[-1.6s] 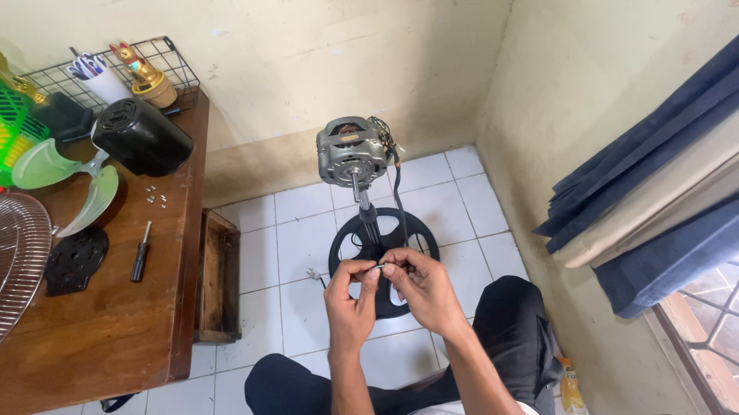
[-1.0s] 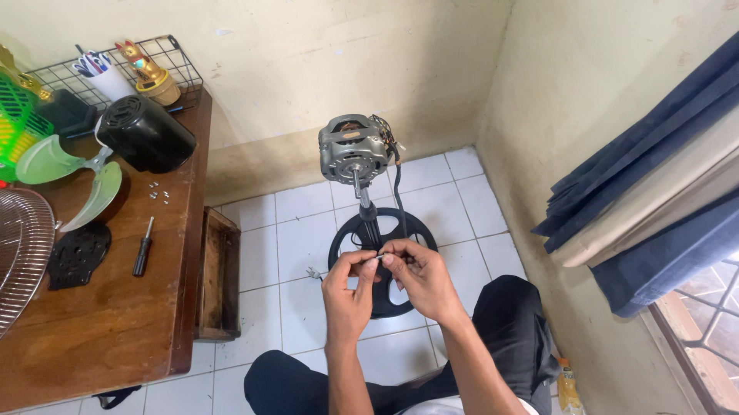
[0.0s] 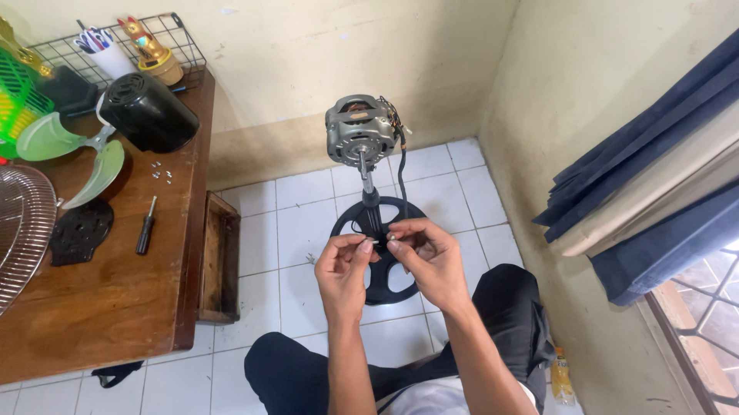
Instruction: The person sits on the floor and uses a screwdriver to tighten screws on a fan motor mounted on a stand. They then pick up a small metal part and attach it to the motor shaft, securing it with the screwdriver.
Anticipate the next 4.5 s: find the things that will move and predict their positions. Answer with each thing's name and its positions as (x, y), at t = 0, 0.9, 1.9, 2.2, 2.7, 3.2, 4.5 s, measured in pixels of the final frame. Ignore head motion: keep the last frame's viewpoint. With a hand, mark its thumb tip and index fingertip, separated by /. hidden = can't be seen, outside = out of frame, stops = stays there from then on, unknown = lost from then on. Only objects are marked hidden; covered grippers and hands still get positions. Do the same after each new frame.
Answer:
thin metal bolt: (389, 236) hidden hidden hidden hidden hidden (379, 161)
left hand: (368, 243)/(366, 239) (381, 250)/(378, 242) (313, 137)/(315, 131) (342, 112)/(345, 108) (347, 122)/(348, 114) (349, 73)/(350, 76) (349, 86)/(355, 90)
right hand: (395, 245)/(394, 230) (386, 247)/(378, 252) (375, 188)/(375, 174) (355, 174)/(354, 165) (393, 153)/(392, 146) (405, 126)/(403, 123) (380, 159)/(393, 153)

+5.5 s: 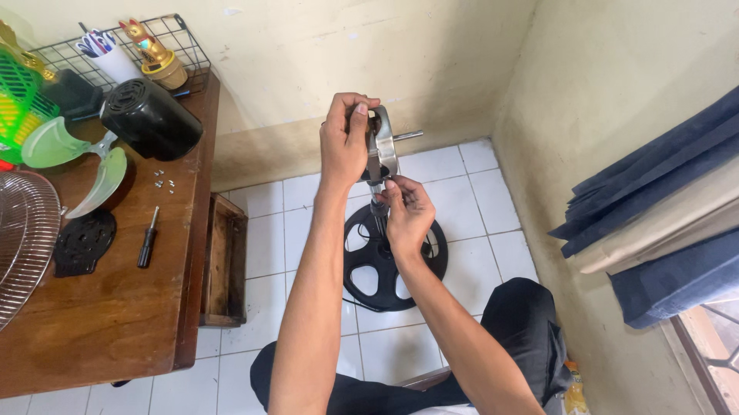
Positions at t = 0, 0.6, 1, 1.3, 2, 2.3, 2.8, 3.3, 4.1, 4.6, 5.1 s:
left hand: (362, 104)/(367, 106) (362, 105)/(369, 106) (359, 100)/(365, 102) (360, 100)/(366, 102) (356, 103)/(363, 105) (355, 105)/(362, 103) (316, 187)/(316, 183) (338, 205)/(340, 200) (352, 195)/(351, 188) (355, 189)/(354, 183) (365, 182)/(363, 178)
right hand: (390, 181)/(390, 180) (390, 177)/(389, 178) (387, 191)/(386, 178) (386, 189)/(383, 178) (400, 180)/(414, 121) (390, 185)/(369, 135) (391, 179)/(376, 128) stops

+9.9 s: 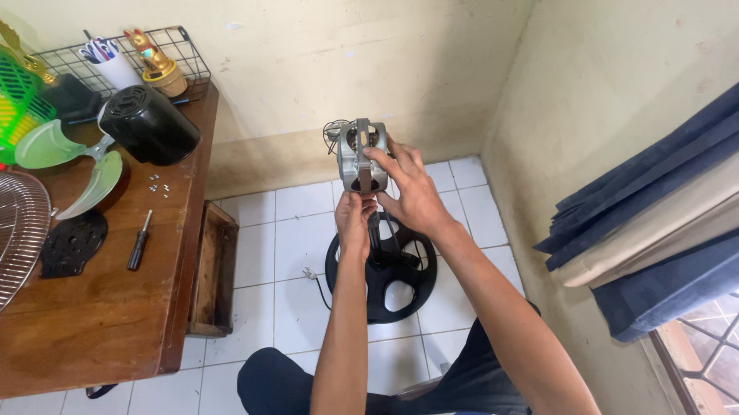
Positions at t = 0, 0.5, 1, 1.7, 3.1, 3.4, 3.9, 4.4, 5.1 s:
black-handled screwdriver: (140, 242) (140, 242) (140, 242) (140, 242) (140, 242) (140, 242) (137, 250) (145, 242) (184, 231)
left hand: (354, 193)/(364, 194) (352, 193)/(360, 197) (354, 195)/(356, 194) (358, 194)/(360, 192) (241, 238)/(232, 231) (188, 253)/(181, 246) (134, 256)/(116, 259) (136, 261)/(112, 260) (166, 257)/(163, 251)
right hand: (379, 197)/(367, 148) (382, 199)/(367, 150) (381, 199)/(366, 151) (384, 196)/(367, 149) (312, 229)/(314, 199) (225, 244)/(222, 212) (144, 263)/(140, 244) (154, 260)/(157, 234) (193, 282)/(194, 257)

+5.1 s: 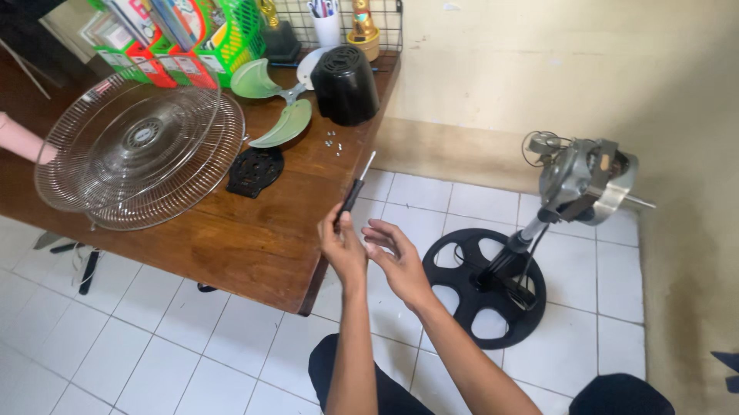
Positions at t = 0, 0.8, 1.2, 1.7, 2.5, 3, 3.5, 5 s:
silver metal fan motor: (589, 181) (589, 181) (594, 187) (577, 188) (575, 189) (577, 186) (584, 191) (580, 185)
black-handled screwdriver: (353, 193) (562, 268) (609, 266) (615, 248) (602, 242) (611, 240) (613, 243) (605, 237)
left hand: (345, 214)/(341, 206) (561, 281)/(555, 265) (638, 189)/(637, 146) (618, 189)/(606, 172) (585, 172)/(596, 170) (591, 172)/(595, 153) (610, 184)/(604, 157) (596, 181)/(604, 173)
right hand: (368, 247)/(369, 223) (604, 285)/(590, 265) (637, 277)/(634, 269) (639, 259)/(638, 247) (634, 235)/(632, 248) (635, 246)/(640, 248) (630, 256)/(649, 251) (615, 249)/(636, 237)

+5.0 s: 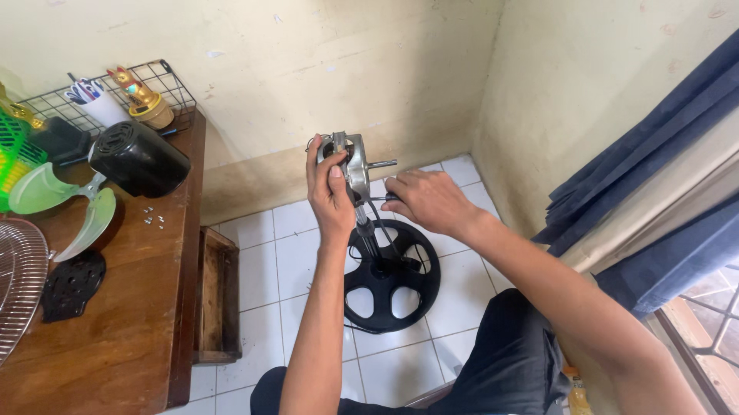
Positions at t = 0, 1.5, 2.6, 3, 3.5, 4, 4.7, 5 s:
right hand: (383, 209)/(396, 192) (378, 202)/(396, 205) (384, 203)/(392, 190) (367, 213)/(384, 215) (390, 199)/(400, 192) (383, 202)/(393, 199) (382, 196)/(396, 200) (379, 204)/(388, 196)

